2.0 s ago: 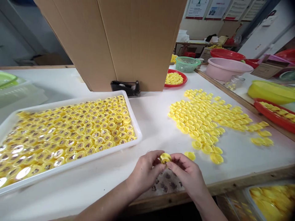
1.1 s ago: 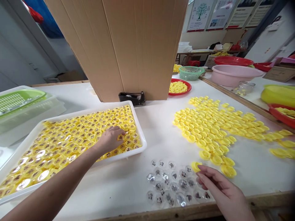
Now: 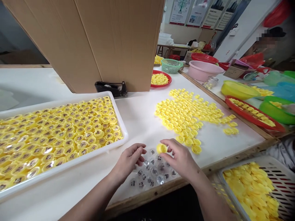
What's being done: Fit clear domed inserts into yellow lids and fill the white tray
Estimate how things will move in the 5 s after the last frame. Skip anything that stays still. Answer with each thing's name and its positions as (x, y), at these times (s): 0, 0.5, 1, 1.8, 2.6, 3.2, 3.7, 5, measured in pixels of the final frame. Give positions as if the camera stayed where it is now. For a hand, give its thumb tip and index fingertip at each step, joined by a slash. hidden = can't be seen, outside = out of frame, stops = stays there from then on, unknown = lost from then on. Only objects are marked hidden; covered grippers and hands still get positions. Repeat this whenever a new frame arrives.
yellow lid: (161, 149) (138, 148) (140, 148) (143, 153) (142, 156) (145, 157) (134, 148) hidden
clear domed insert: hidden (152, 151) (154, 149) (145, 155) (144, 158) (145, 160) hidden hidden
left hand: (143, 148)/(146, 148) (136, 146)/(140, 143) (139, 149)/(141, 142) (145, 154)/(146, 148) (146, 157)/(146, 152) (148, 159)/(148, 156) (133, 150)/(137, 145) (140, 157)/(139, 151)
right hand: (164, 153)/(160, 143) (153, 152)/(152, 150) (155, 149)/(151, 146) (150, 157)/(144, 150) (146, 160)/(142, 153) (148, 159)/(148, 160) (145, 149)/(145, 147) (196, 150)/(198, 148)

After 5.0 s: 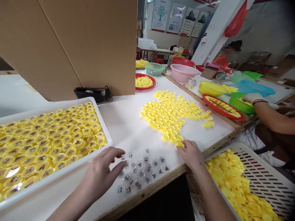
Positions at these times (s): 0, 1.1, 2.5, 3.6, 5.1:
yellow lid: (180, 145) (125, 151) (125, 160) (126, 158) (125, 160)
clear domed insert: hidden (145, 149) (128, 159) (129, 157) (128, 161)
left hand: (123, 161)/(123, 155) (121, 147)/(128, 146) (126, 150)/(133, 154) (125, 151)/(130, 153) (127, 154)/(130, 155)
right hand: (179, 146)/(181, 144) (146, 149)/(142, 148) (132, 162)/(122, 157) (133, 160)/(127, 153) (130, 162)/(125, 159)

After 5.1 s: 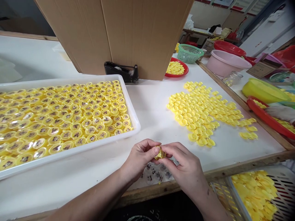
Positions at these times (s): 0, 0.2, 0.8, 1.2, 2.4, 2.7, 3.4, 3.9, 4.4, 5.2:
yellow lid: (159, 153) (159, 154) (162, 150) (162, 148) (116, 116) hidden hidden hidden hidden hidden
clear domed insert: (161, 155) (161, 155) (162, 153) (162, 151) (116, 116) hidden hidden hidden hidden hidden
yellow lid: (202, 142) (202, 142) (202, 142) (202, 142) (202, 142) (205, 142) (158, 144) (156, 141) (159, 146) (164, 149)
clear domed insert: hidden hidden hidden hidden hidden hidden hidden (171, 152) (175, 148) (168, 150)
left hand: (161, 148)/(160, 147) (161, 147)/(162, 147) (167, 155)/(164, 150) (164, 155)/(164, 141) (117, 118)/(120, 114) (147, 138)/(148, 129) (158, 142)/(160, 140) (155, 139)/(156, 135) (159, 143)/(161, 140) (164, 149)/(166, 143)
right hand: (161, 156)/(158, 152) (160, 156)/(158, 153) (166, 156)/(164, 153) (166, 151)/(164, 150) (213, 152)/(211, 148) (205, 144)/(206, 140) (169, 151)/(169, 142) (175, 155)/(170, 155) (178, 152)/(174, 145) (171, 155)/(164, 146)

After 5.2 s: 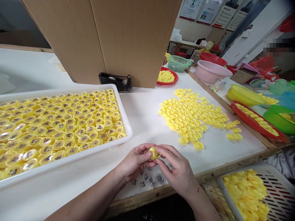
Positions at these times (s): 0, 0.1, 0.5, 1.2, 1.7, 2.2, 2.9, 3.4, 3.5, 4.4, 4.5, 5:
yellow lid: (153, 153) (154, 154) (156, 156) (157, 156) (157, 156) (157, 157) (156, 156) (157, 156) (155, 161) (104, 131) (103, 132) hidden
clear domed insert: (157, 154) (157, 155) (159, 156) (160, 157) (160, 157) (160, 159) (156, 160) (157, 159) (151, 156) (104, 131) (103, 132) hidden
left hand: (154, 153)/(156, 147) (155, 153)/(157, 149) (157, 159)/(156, 150) (158, 159)/(158, 150) (158, 159)/(158, 151) (159, 161)/(158, 152) (161, 160)/(159, 155) (160, 168)/(161, 150) (157, 171)/(162, 153) (105, 135)/(110, 134) (106, 135)/(111, 132) (169, 143)/(172, 138)
right hand: (160, 159)/(153, 150) (159, 159)/(153, 151) (160, 162)/(157, 154) (161, 160)/(158, 152) (163, 162)/(158, 154) (161, 160)/(157, 155) (160, 159)/(159, 155) (160, 157)/(159, 159) (156, 155)/(155, 158) (176, 161)/(173, 157) (166, 158)/(162, 156) (165, 160)/(165, 157)

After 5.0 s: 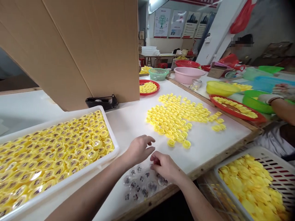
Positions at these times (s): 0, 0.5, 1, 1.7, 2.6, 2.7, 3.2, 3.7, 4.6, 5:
yellow lid: (171, 143) (170, 144) (146, 161) (138, 162) (139, 163) (138, 162) (139, 164) (136, 164) (140, 164) (129, 149)
clear domed insert: (153, 165) (185, 159) (154, 157) (139, 162) (141, 163) (140, 163) (141, 164) (138, 166) (140, 167) (130, 151)
left hand: (152, 148)/(155, 143) (170, 147)/(170, 142) (154, 167)/(150, 157) (136, 157)/(138, 156) (138, 161)/(140, 158) (138, 162)/(140, 158) (140, 164)/(140, 161) (139, 163)/(141, 161) (142, 168)/(142, 166) (124, 170)/(127, 155)
right hand: (154, 166)/(153, 163) (185, 158)/(184, 153) (156, 159)/(153, 155) (140, 166)/(138, 160) (144, 166)/(139, 161) (144, 167)/(139, 161) (144, 166)/(138, 162) (141, 165)/(136, 164) (143, 166)/(143, 167) (129, 149)/(133, 145)

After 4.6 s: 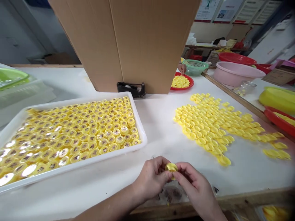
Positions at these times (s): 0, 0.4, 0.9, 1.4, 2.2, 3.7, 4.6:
yellow lid: (171, 168) (164, 149) (124, 143) (122, 142) hidden hidden hidden
clear domed insert: (171, 172) (165, 152) (124, 144) (122, 142) hidden hidden hidden
yellow lid: hidden hidden hidden hidden hidden (188, 158) (183, 161)
clear domed insert: hidden hidden hidden hidden (182, 159) (200, 160) hidden
left hand: (176, 175)/(173, 170) (160, 171)/(160, 154) (130, 185)/(138, 178) (127, 183)/(134, 179) (173, 158)/(171, 155) (190, 163)/(188, 153) (181, 156)/(182, 154)
right hand: (176, 171)/(173, 172) (166, 149)/(166, 145) (127, 142)/(126, 141) (127, 139)/(127, 139) (183, 158)/(181, 157) (204, 161)/(201, 156) (193, 159)/(186, 153)

